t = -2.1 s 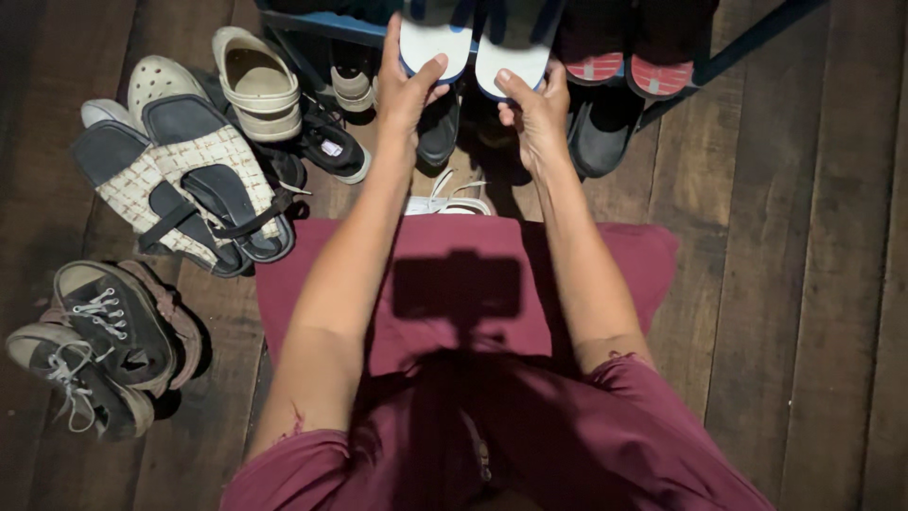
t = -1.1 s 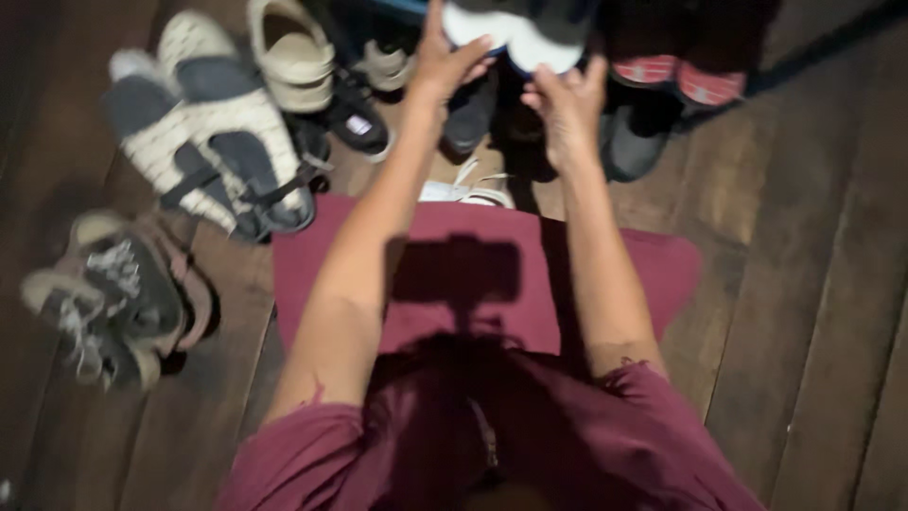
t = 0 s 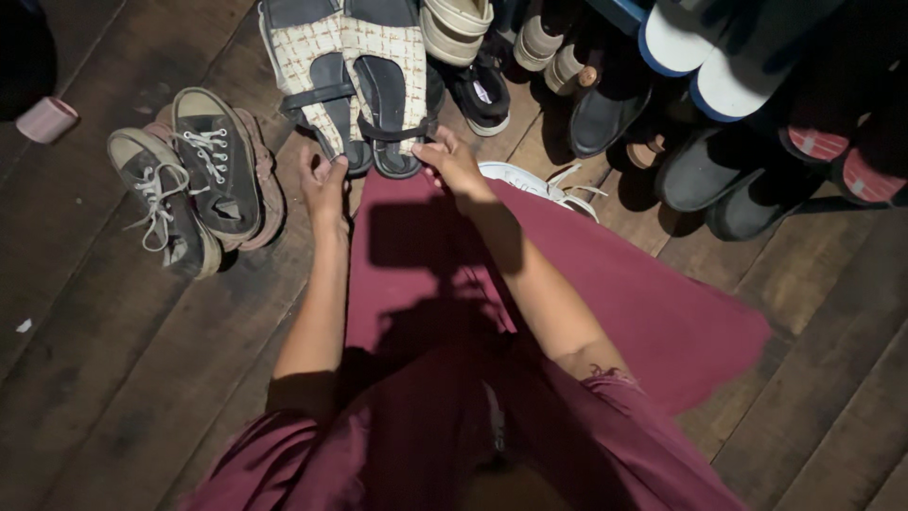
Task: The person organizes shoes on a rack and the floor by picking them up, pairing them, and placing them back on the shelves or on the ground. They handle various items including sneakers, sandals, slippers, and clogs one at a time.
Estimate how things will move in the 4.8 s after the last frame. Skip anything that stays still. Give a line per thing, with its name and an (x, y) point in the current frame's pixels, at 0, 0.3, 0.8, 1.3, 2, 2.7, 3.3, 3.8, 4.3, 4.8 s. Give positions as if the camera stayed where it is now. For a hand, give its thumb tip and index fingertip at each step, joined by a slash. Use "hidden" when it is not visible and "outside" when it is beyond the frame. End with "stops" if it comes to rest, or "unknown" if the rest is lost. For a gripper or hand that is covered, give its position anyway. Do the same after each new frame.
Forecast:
cream woven sandal with black strap: (312, 74) (309, 67) (327, 45) (502, 48) outside outside outside hidden hidden hidden
cream woven sandal with black strap: (386, 78) (389, 78) (438, 72) (651, 48) outside outside outside outside stops
left hand: (344, 161)/(315, 142) (347, 158)/(334, 140) (343, 148)/(336, 128) (456, 143)/(456, 116) outside outside outside (448, 82)/(446, 70) (364, 112)/(353, 109) (374, 88)/(366, 82)
right hand: (415, 148)/(422, 135) (412, 148)/(414, 151) (469, 154)/(467, 134) (636, 129)/(637, 109) (726, 16)/(710, 44) outside outside/(691, 6) (660, 46)/(746, 12) (522, 120)/(535, 88) (461, 61)/(487, 33)

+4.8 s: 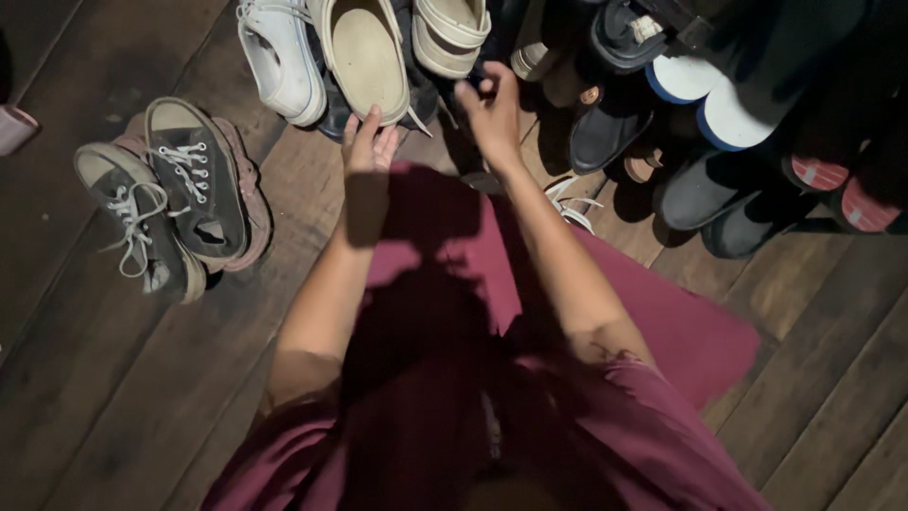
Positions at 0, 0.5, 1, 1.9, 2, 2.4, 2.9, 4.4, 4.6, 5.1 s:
cream clog: (363, 50) (363, 36) (389, 33) (829, 134) (869, 136) outside outside (844, 104) stops
cream clog: (451, 31) (447, 22) (469, 38) (873, 208) (904, 215) outside outside (905, 162) stops
left hand: (372, 112)/(362, 104) (375, 107)/(376, 95) (382, 142)/(379, 121) (658, 216)/(648, 181) (713, 206)/(696, 174) (853, 155)/(816, 128) (877, 127)/(829, 114) (819, 141)/(771, 81) (748, 160)/(724, 106) (447, 154)/(441, 133)
right hand: (463, 90)/(489, 63) (455, 57)/(450, 61) (472, 119)/(470, 112) (778, 314)/(783, 272) (809, 307)/(817, 268) (880, 244)/(893, 219) outside (901, 224)/outside (830, 213)/(884, 213) (557, 166)/(570, 146)

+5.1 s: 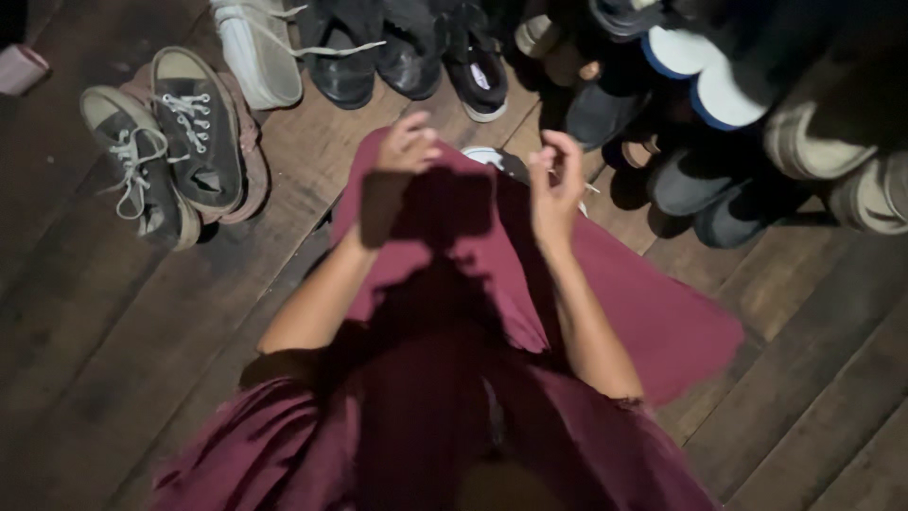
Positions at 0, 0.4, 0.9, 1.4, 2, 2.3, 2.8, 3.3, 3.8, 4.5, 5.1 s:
worn dark gray sneaker: (340, 45) (340, 45) (335, 23) (327, 7) (321, 18) (357, 30) (597, 20) outside outside outside outside
worn dark gray sneaker: (411, 43) (411, 43) (406, 19) (396, 3) (413, 34) (474, 62) (686, 91) (808, 52) (833, 13) outside outside
left hand: (427, 140)/(425, 118) (330, 115)/(321, 102) (332, 79)/(336, 65) (333, 57)/(338, 56) (329, 105)/(327, 102) (344, 134)/(339, 116) (487, 125)/(491, 98) (657, 23)/(637, 9) outside outside outside
right hand: (532, 157)/(546, 136) (454, 114)/(458, 94) (422, 81)/(431, 66) (418, 54)/(417, 57) (458, 103)/(450, 99) (520, 156)/(516, 150) (675, 225)/(659, 197) (746, 142)/(740, 125) (781, 75)/(779, 55) (804, 50)/(791, 41) (792, 43)/(802, 41)

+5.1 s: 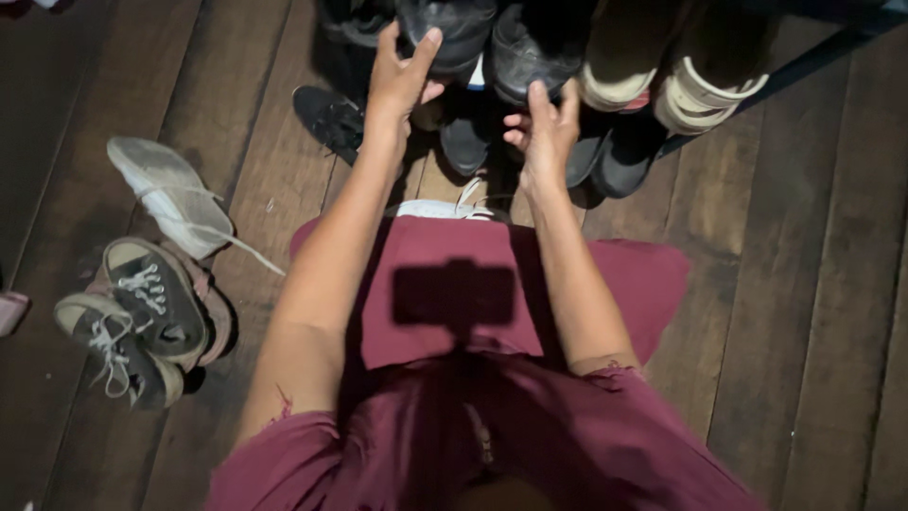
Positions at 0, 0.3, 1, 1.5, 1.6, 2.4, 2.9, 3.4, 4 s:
worn dark gray sneaker: (444, 31) (391, 102) stops
worn dark gray sneaker: (536, 50) (518, 98) stops
white canvas sneaker: (170, 197) (170, 197) (170, 197) (181, 262) (186, 267) (233, 231) (238, 208) (293, 173) (350, 82)
white canvas sneaker: (447, 210) (447, 210) (447, 210) (447, 210) (447, 210) (450, 243) (423, 217) (457, 191) (502, 161)
left hand: (436, 36)/(410, 21) (422, 113)/(395, 89) (225, 273)/(199, 274) (197, 271)/(171, 278) (195, 269)/(173, 279) (255, 246)/(238, 246) (262, 244)/(235, 231) (325, 263)/(289, 230) (365, 121)/(336, 76)
right hand: (537, 85)/(554, 73) (539, 108)/(573, 93) (397, 221)/(398, 207) (411, 224)/(411, 215) (440, 223)/(439, 215) (497, 266)/(481, 253) (474, 247)/(468, 232) (524, 264)/(538, 246) (547, 259)/(567, 253)

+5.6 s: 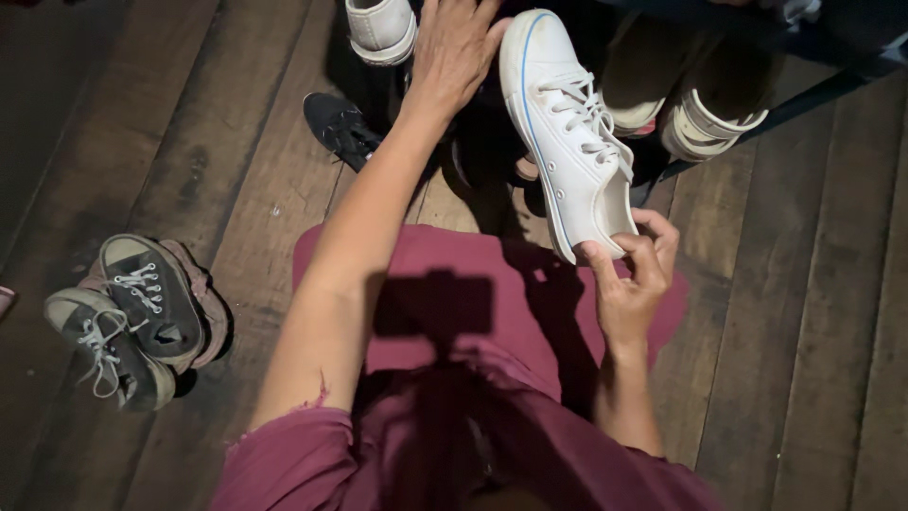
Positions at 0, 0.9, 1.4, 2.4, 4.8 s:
white canvas sneaker: (570, 136) (543, 74) (525, 75) (481, 58) (487, 53)
left hand: (506, 23)/outside (497, 52)/(487, 14) (496, 56)/(491, 18) (496, 59)/(490, 18) unknown
right hand: (585, 242)/(610, 243) (520, 144)/(562, 122) (476, 139)/(536, 90) (465, 64)/(482, 11) (458, 65)/(527, 5)

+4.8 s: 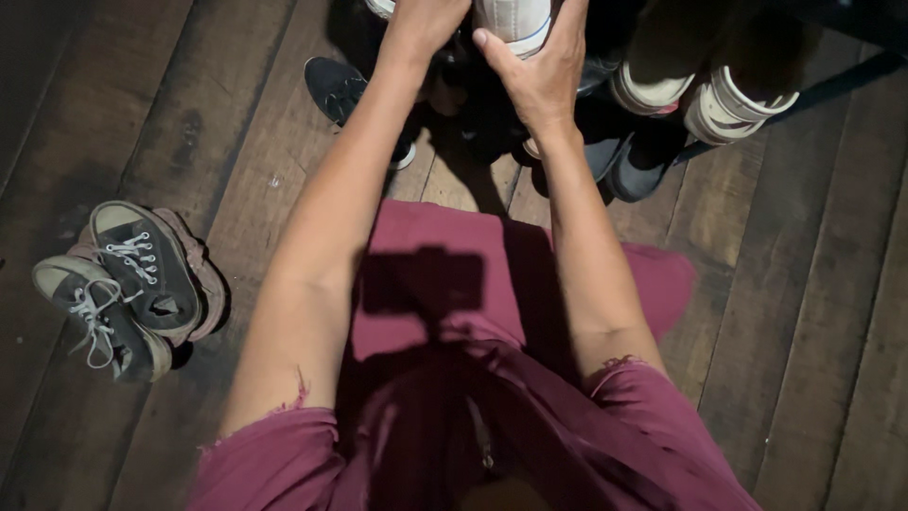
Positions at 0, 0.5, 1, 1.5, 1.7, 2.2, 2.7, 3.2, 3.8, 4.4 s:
black sneaker with white sole: (345, 99) (345, 99) (345, 99) (336, 135) (343, 129) (267, 120) (209, 132) (241, 135) stops
dark sandal with maroon strap: hidden hidden (488, 147) (488, 147) (488, 147) (488, 147) (488, 147) (499, 139) (474, 156) (326, 136)
right hand: (481, 34)/outside (494, 17)/(527, 18) (509, 66)/(570, 47) (399, 206)/(402, 175) (393, 201)/(396, 175) (391, 206)/(391, 175) (443, 192)/(444, 172) (546, 187)/(554, 175) (477, 204)/(488, 190) (501, 195)/(501, 182)

